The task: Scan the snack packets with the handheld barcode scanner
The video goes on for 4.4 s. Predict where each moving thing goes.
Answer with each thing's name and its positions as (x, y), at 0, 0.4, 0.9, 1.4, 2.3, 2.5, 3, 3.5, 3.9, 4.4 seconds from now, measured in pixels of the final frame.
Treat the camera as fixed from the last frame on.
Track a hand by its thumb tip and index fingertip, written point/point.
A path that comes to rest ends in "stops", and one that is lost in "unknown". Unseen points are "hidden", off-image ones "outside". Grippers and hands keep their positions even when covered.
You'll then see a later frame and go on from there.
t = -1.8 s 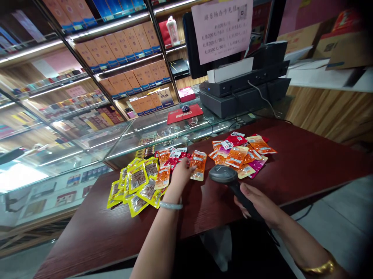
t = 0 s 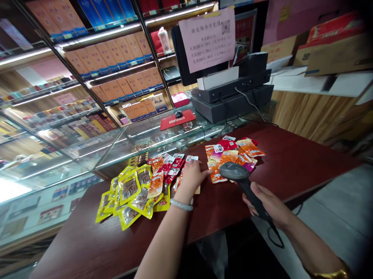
handheld barcode scanner: (244, 182) (246, 185) (243, 184) (245, 181) (253, 176) (245, 174) (245, 175) (245, 175) (249, 172) (237, 180)
orange snack packet: (216, 172) (217, 177) (211, 174) (196, 176) (188, 172) (188, 172) hidden hidden hidden hidden
orange snack packet: hidden (229, 157) (229, 157) (229, 157) (219, 162) (216, 163) (196, 176) hidden hidden hidden
red snack packet: hidden hidden hidden hidden hidden hidden hidden (219, 145) (211, 146) (193, 160)
left hand: (208, 170)/(200, 165) (217, 184)/(208, 165) (209, 183)/(205, 169) (192, 182)/(187, 169) (222, 172)/(215, 167) (220, 175)/(212, 172) (197, 162)/(190, 158) (223, 147)/(213, 145) (216, 149)/(208, 145) (194, 160)/(186, 154)
right hand: (250, 183)/(241, 190) (252, 184)/(245, 194) (249, 184)/(248, 196) (250, 181)/(244, 191) (261, 176)/(257, 190) (253, 174)/(249, 187) (252, 175)/(247, 188) (253, 174)/(248, 188) (257, 172)/(251, 187) (244, 180)/(237, 188)

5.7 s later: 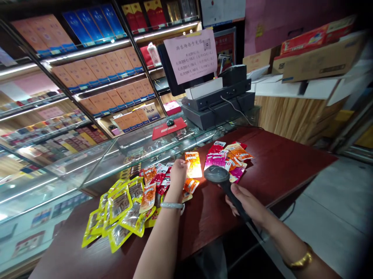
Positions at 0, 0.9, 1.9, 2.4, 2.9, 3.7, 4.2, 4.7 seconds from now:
handheld barcode scanner: (225, 185) (248, 184) (232, 184) (237, 184) (230, 187) (255, 182) (238, 186) (231, 189)
magenta snack packet: (214, 160) (212, 160) (176, 167) (171, 175) (171, 175) hidden hidden hidden
magenta snack packet: hidden hidden (201, 167) (202, 161) (199, 163) (171, 175) stops
red snack packet: hidden hidden hidden hidden hidden (216, 158) (206, 165) (198, 173)
right hand: (231, 184)/(228, 195) (255, 185)/(248, 193) (239, 184)/(232, 194) (243, 184)/(242, 198) (237, 186)/(233, 199) (263, 182)/(255, 193) (245, 186)/(241, 198) (237, 189)/(235, 201)

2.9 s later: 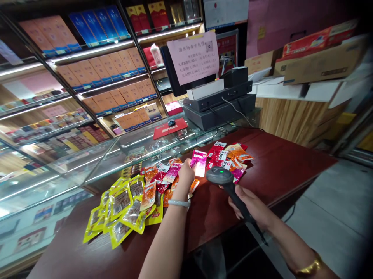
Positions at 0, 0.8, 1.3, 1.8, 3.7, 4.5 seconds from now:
handheld barcode scanner: (228, 187) (254, 182) (237, 186) (229, 188) (225, 180) (263, 187)
magenta snack packet: (199, 163) (172, 174) stops
red snack packet: hidden (215, 158) (206, 165) (198, 172) (204, 186) hidden
red snack packet: hidden hidden hidden (214, 156) (197, 165) (181, 176)
left hand: (197, 163)/(194, 164) (219, 165)/(208, 163) (201, 162)/(202, 162) (187, 167)/(191, 166) (193, 166)/(195, 162) (233, 174)/(222, 171)
right hand: (235, 186)/(232, 199) (261, 182)/(253, 193) (244, 186)/(240, 198) (236, 189)/(234, 201) (232, 180)/(224, 190) (271, 188)/(255, 191)

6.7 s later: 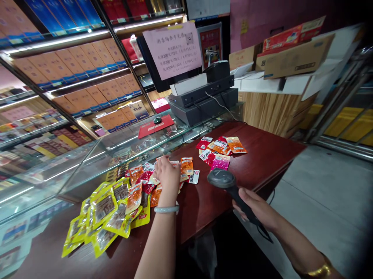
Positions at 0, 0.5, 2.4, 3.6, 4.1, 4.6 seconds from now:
handheld barcode scanner: (231, 189) (249, 181) (236, 175) (219, 167) (220, 174) (234, 170)
magenta snack packet: (220, 163) (220, 163) (190, 176) hidden hidden hidden
red snack packet: (207, 157) (207, 157) (202, 161) (188, 173) (188, 173) hidden
red snack packet: (204, 143) (204, 143) (204, 143) (196, 143) (188, 153) (179, 152)
left hand: (180, 162)/(170, 158) (221, 166)/(210, 163) (196, 163)/(188, 157) (199, 144)/(194, 146) (187, 156)/(183, 154) (207, 154)/(200, 151)
right hand: (238, 189)/(235, 201) (257, 182)/(254, 195) (243, 175)/(238, 187) (225, 166)/(223, 179) (226, 173)/(217, 180) (240, 169)/(229, 175)

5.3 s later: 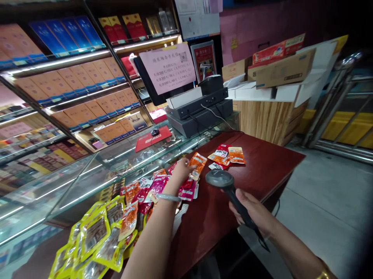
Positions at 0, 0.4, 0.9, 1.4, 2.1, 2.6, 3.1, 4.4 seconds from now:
handheld barcode scanner: (228, 190) (247, 184) (249, 186) (236, 187) (264, 184) (255, 189) (230, 183) (243, 175)
orange snack packet: (192, 167) (185, 169) (185, 169) (185, 169) (185, 169) (185, 169) hidden hidden
red snack packet: (216, 167) (215, 167) (205, 172) (198, 187) hidden hidden hidden hidden
orange snack packet: hidden hidden (221, 168) (205, 175) hidden hidden hidden hidden
orange snack packet: hidden hidden hidden (231, 165) (232, 170) (221, 163) (201, 172) hidden
red snack packet: (221, 151) (221, 151) (221, 151) (221, 151) (221, 151) (221, 151) (221, 151) (208, 167)
right hand: (235, 189)/(231, 201) (254, 185)/(241, 191) (256, 187)/(251, 199) (244, 186)/(238, 197) (272, 185)/(266, 197) (264, 189)/(264, 205) (240, 181)/(237, 194) (250, 174)/(241, 184)

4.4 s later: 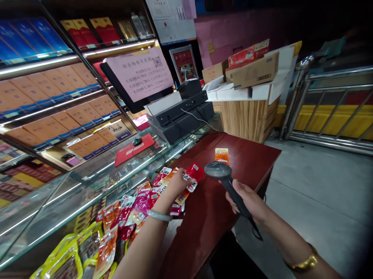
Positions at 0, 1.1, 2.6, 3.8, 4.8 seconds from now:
handheld barcode scanner: (226, 181) (231, 186) (216, 179) (215, 180) (215, 183)
orange snack packet: (221, 156) (201, 178) hidden hidden hidden
red snack packet: hidden hidden (191, 170) (204, 160) (204, 160)
red snack packet: hidden hidden hidden (193, 174) (189, 167)
left hand: (192, 181)/(185, 175) (199, 186)/(193, 181) (190, 175)/(185, 172) (189, 180)/(182, 170) (183, 171)/(185, 168)
right hand: (232, 179)/(225, 189) (238, 188)/(237, 201) (222, 179)/(212, 184) (220, 180)/(211, 184) (221, 184)/(214, 191)

